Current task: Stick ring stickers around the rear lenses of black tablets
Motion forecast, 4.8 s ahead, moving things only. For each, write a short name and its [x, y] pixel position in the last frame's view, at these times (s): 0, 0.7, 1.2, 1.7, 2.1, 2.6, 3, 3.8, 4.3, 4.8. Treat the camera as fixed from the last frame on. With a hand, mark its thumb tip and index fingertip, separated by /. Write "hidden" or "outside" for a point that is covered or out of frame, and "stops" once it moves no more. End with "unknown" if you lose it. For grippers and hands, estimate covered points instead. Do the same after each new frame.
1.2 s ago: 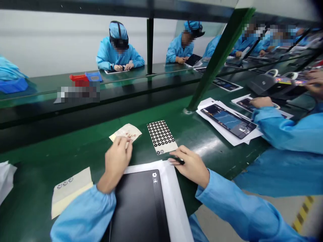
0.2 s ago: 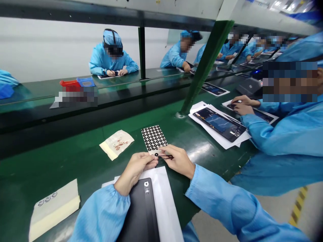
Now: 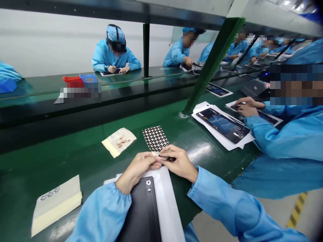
black tweezers: [167, 159] [159, 208] [151, 216] [67, 195] [67, 195] [147, 178] [151, 195] [150, 200] [156, 191] [161, 192]
cream backing sheet with lens rings: [57, 204] [57, 204] [57, 204] [54, 218] [59, 219] [62, 201] [59, 201] stops
left hand: [162, 158]/[161, 158] [136, 172]/[138, 175] [59, 194]/[63, 182] [59, 204]/[60, 199] [50, 206]/[61, 205] [40, 196]/[41, 190] [119, 183]/[120, 175] [125, 177]/[125, 179] [124, 177]/[125, 179] [123, 176]/[124, 179]
right hand: [160, 158]/[158, 157] [156, 196]/[150, 194] [151, 200]/[144, 198] [68, 201]/[62, 195] [55, 209]/[48, 207] [138, 178]/[132, 178] [157, 189]/[150, 186] [159, 191]/[148, 186] [162, 185]/[148, 184] [153, 184]/[146, 177]

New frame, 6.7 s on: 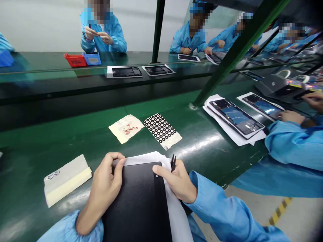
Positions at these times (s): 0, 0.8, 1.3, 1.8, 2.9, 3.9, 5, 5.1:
black tweezers: [173, 163] [173, 164] [178, 163] [166, 179] hidden [179, 164] [173, 149] [172, 149]
black tablet on white sheet: [137, 204] [133, 205] outside hidden hidden hidden hidden hidden
right hand: [153, 166]/[157, 174] [154, 174]/[152, 167] [177, 158]/[171, 166] [168, 180]/[165, 179] [166, 169]/[165, 169] [173, 160]/[172, 159] [171, 148]/[165, 146] [172, 148]/[164, 146]

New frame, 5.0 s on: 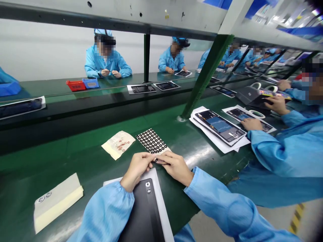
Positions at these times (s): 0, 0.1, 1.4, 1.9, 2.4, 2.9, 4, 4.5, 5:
black tweezers: [161, 161] [161, 161] [150, 186] [113, 192] [88, 175] [74, 181] [150, 206] [140, 204] [163, 175]
black tablet on white sheet: [141, 214] [141, 214] [141, 214] [141, 214] [141, 214] [141, 214] [141, 214] [141, 214] [133, 230]
cream backing sheet with lens rings: [58, 202] [58, 202] [58, 202] [71, 203] [69, 203] [75, 207] [60, 196] stops
left hand: [157, 154]/[155, 160] [158, 154]/[155, 161] [89, 196]/[96, 183] [59, 199]/[62, 193] [42, 203]/[53, 199] [57, 199]/[65, 204] [115, 198]/[118, 188] [117, 188]/[117, 174] [117, 183]/[118, 184]
right hand: [160, 160]/[154, 159] [162, 160]/[153, 159] [148, 193]/[154, 184] [112, 194]/[108, 201] [77, 187]/[82, 181] [60, 206]/[60, 194] [155, 192]/[148, 186] [148, 192]/[146, 181] [152, 174]/[158, 186]

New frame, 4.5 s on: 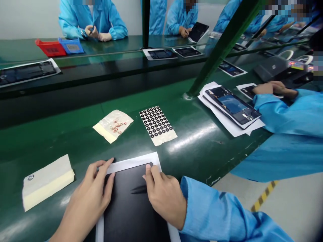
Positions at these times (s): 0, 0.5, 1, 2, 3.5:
black tweezers: [140, 190] [166, 162] [160, 164] [161, 163] [171, 163]
black tablet on white sheet: [132, 205] [133, 216] [132, 213] [134, 213] [127, 206]
left hand: [113, 174]/[112, 159] [112, 171]/[113, 170] [111, 171]/[112, 171] [113, 169]/[114, 168] [109, 190]/[113, 181]
right hand: [148, 177]/[146, 167] [154, 162]/[159, 173] [145, 171]/[152, 176] [145, 170]/[148, 175] [152, 165]/[153, 175]

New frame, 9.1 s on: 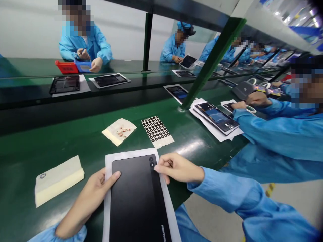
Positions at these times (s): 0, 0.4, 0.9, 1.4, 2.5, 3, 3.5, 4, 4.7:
black tweezers: hidden [159, 157] [175, 165] [204, 179] hidden hidden hidden hidden hidden
black tablet on white sheet: [137, 199] [136, 200] [136, 183] [141, 119] outside outside stops
sheet of black ring stickers: [157, 131] [157, 131] [157, 131] hidden [142, 132] [147, 129] [152, 127] stops
stack of open tablets with white sheets: [216, 118] [216, 118] [216, 118] [216, 118] [216, 118] [216, 118] [216, 118] [216, 118] [208, 125]
left hand: [123, 171]/[126, 168] [122, 171]/[127, 167] [110, 168]/[114, 161] [50, 98]/[63, 89] [144, 147]/[150, 138] [161, 135]/[156, 128] [149, 137]/[149, 132] [204, 148]/[203, 148] [205, 129]/[203, 128]
right hand: [154, 169]/[162, 174] [147, 167]/[159, 167] [171, 159]/[165, 159] [183, 174]/[166, 160] outside [198, 138]/[200, 151] [224, 138]/[226, 134] [231, 133]/[226, 133] [225, 126]/[226, 121]

